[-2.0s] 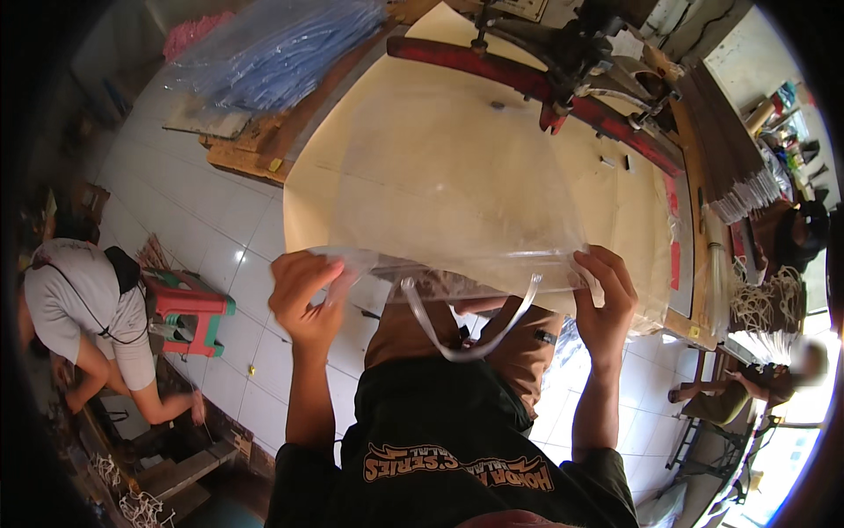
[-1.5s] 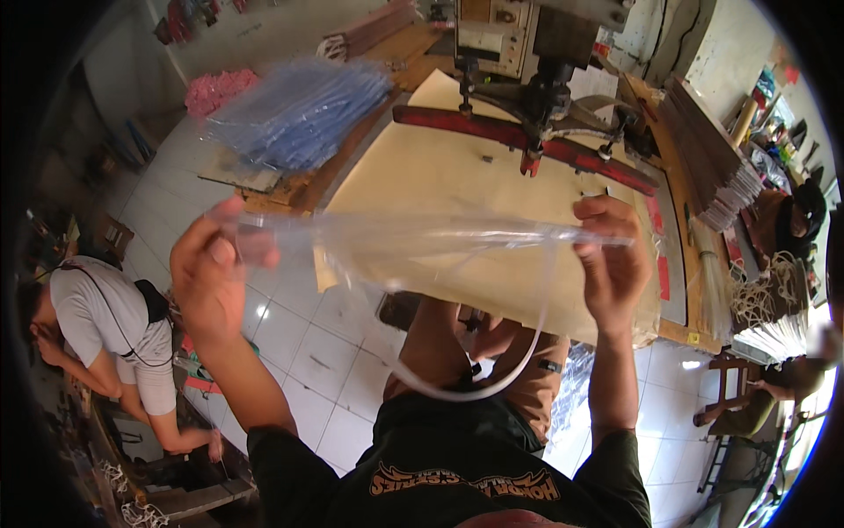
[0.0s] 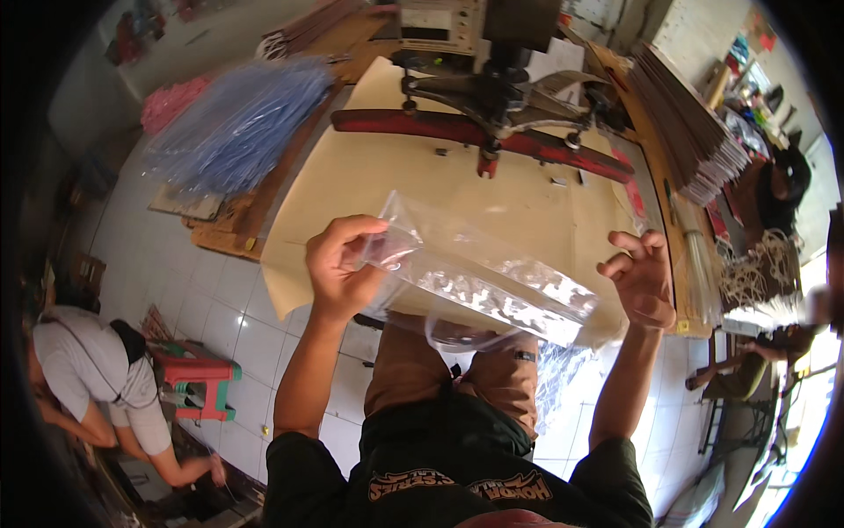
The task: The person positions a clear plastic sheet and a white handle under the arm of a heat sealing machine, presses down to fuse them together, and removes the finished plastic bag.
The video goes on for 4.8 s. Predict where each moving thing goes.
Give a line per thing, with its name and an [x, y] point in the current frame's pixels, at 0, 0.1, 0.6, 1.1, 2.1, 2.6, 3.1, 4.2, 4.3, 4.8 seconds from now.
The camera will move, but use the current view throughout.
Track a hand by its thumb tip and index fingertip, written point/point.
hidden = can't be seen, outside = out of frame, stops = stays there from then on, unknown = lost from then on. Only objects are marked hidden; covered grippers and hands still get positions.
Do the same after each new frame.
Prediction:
clear plastic bag with handles: [481, 280] [479, 282] [498, 308] [509, 308] [513, 306] [516, 307] [473, 289] [470, 284] [469, 282] [477, 281]
left hand: [390, 251]/[372, 225] [380, 249]/[359, 225] [464, 270]/[463, 200] [467, 271]/[465, 209] [470, 261]/[465, 217] [463, 258]/[455, 211] [370, 244]/[371, 247] [302, 256]/[309, 263] [306, 257]/[311, 263] [307, 268]/[316, 267]
right hand: [641, 304]/[641, 235] [627, 305]/[629, 239] [506, 286]/[477, 269] [505, 269]/[493, 260] [514, 271]/[505, 254] [497, 267]/[520, 227] [539, 275]/[530, 202] [557, 279]/[569, 254] [558, 282]/[564, 258] [584, 294]/[571, 275]

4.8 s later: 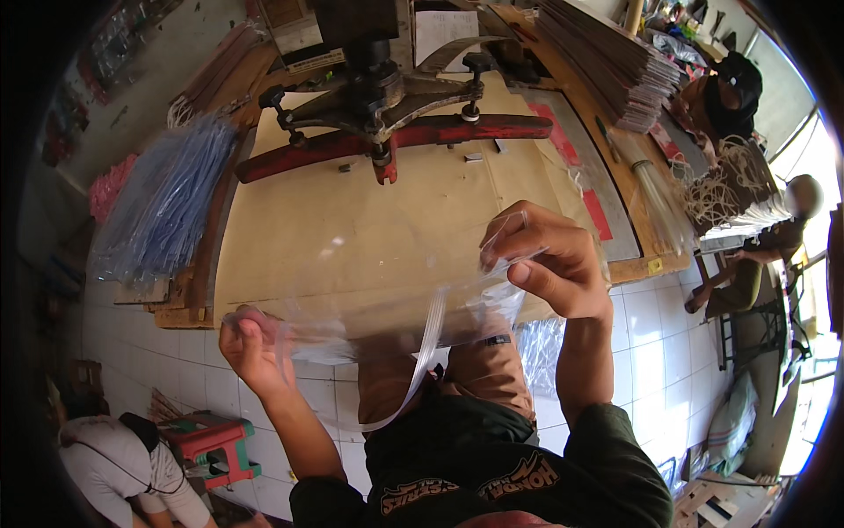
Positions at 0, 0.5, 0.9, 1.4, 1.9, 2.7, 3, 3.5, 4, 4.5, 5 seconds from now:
clear plastic bag with handles: [393, 297] [410, 290] [429, 290] [434, 282] [414, 293] [388, 312] [388, 308] [398, 316] [430, 309] [439, 315] [449, 298]
left hand: [242, 328]/[253, 322] [254, 326]/[262, 323] [290, 308]/[292, 285] [364, 288]/[334, 176] [365, 213]/[372, 171] [401, 165]/[402, 119] [402, 168]/[405, 111] [420, 199]/[429, 123] [369, 294]/[361, 256] [402, 295]/[402, 273] [388, 261]/[379, 257]
right hand: [510, 281]/[490, 263] [515, 235]/[504, 215] [542, 220]/[538, 202] [537, 222]/[534, 208] [528, 213]/[522, 189] [462, 252]/[460, 244] [469, 251]/[466, 247] [404, 260]/[385, 210] [428, 157]/[452, 184] [459, 128]/[476, 163] [438, 85]/[482, 150]

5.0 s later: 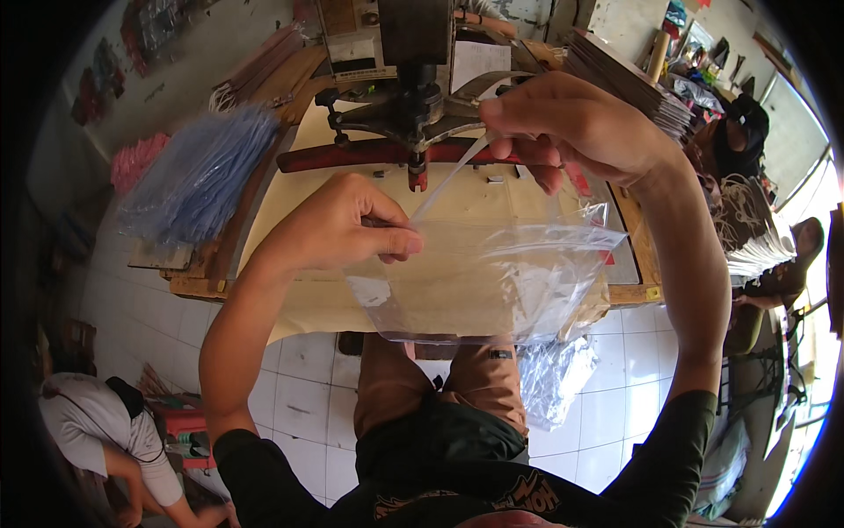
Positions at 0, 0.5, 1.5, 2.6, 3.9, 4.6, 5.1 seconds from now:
clear plastic bag with handles: [468, 281] [478, 283] [458, 281] [391, 269] [387, 246] [414, 243] [402, 258]
left hand: [417, 249]/[408, 246] [412, 271]/[405, 260] [451, 210]/[447, 187] [356, 101]/[364, 121] [308, 76]/[313, 92] [320, 83]/[325, 97] [365, 97]/[366, 105]
right hand: [483, 106]/[508, 162] [493, 131]/[512, 178] [437, 159]/[437, 168] [472, 218]/[473, 212] [511, 172]/[506, 158] [522, 166]/[519, 166] [518, 174]/[507, 147]

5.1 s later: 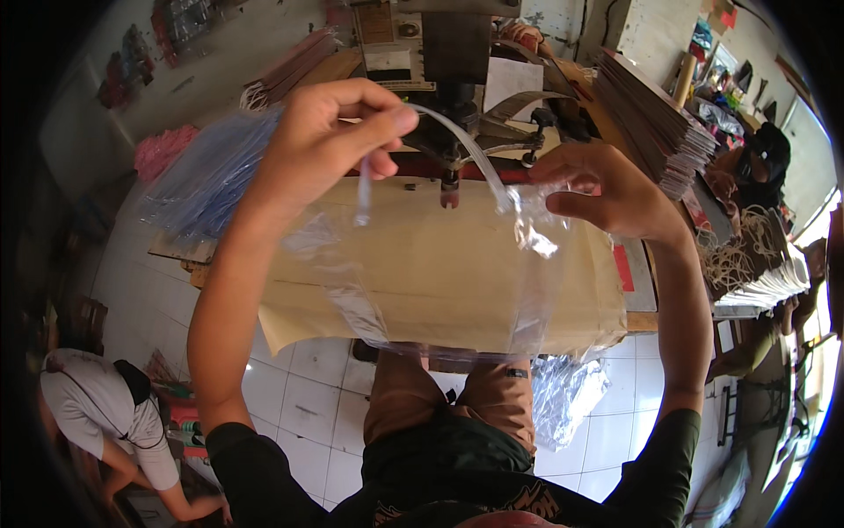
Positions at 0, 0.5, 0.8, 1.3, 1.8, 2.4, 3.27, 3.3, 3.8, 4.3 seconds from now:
clear plastic bag with handles: [433, 275] [436, 287] [463, 276] [467, 267] [457, 266] [466, 270] [464, 268] [465, 268] [473, 273] [470, 274]
left hand: [407, 114]/[407, 122] [409, 145]/[414, 91] [360, 233]/[373, 165] [382, 191]/[373, 184] [364, 186]/[349, 187] [355, 195]/[336, 197] [356, 190]/[357, 181] [357, 188]/[360, 179] [354, 186]/[363, 215] [342, 180]/[355, 224]
right hand: [549, 199]/[539, 171] [451, 140]/[468, 162] [508, 96]/[521, 129] [521, 92]/[551, 121] [501, 80]/[506, 103] [495, 93]/[461, 71] [494, 79]/[467, 59] [498, 81]/[472, 61] [507, 83]/[489, 72] [506, 85]/[488, 70]

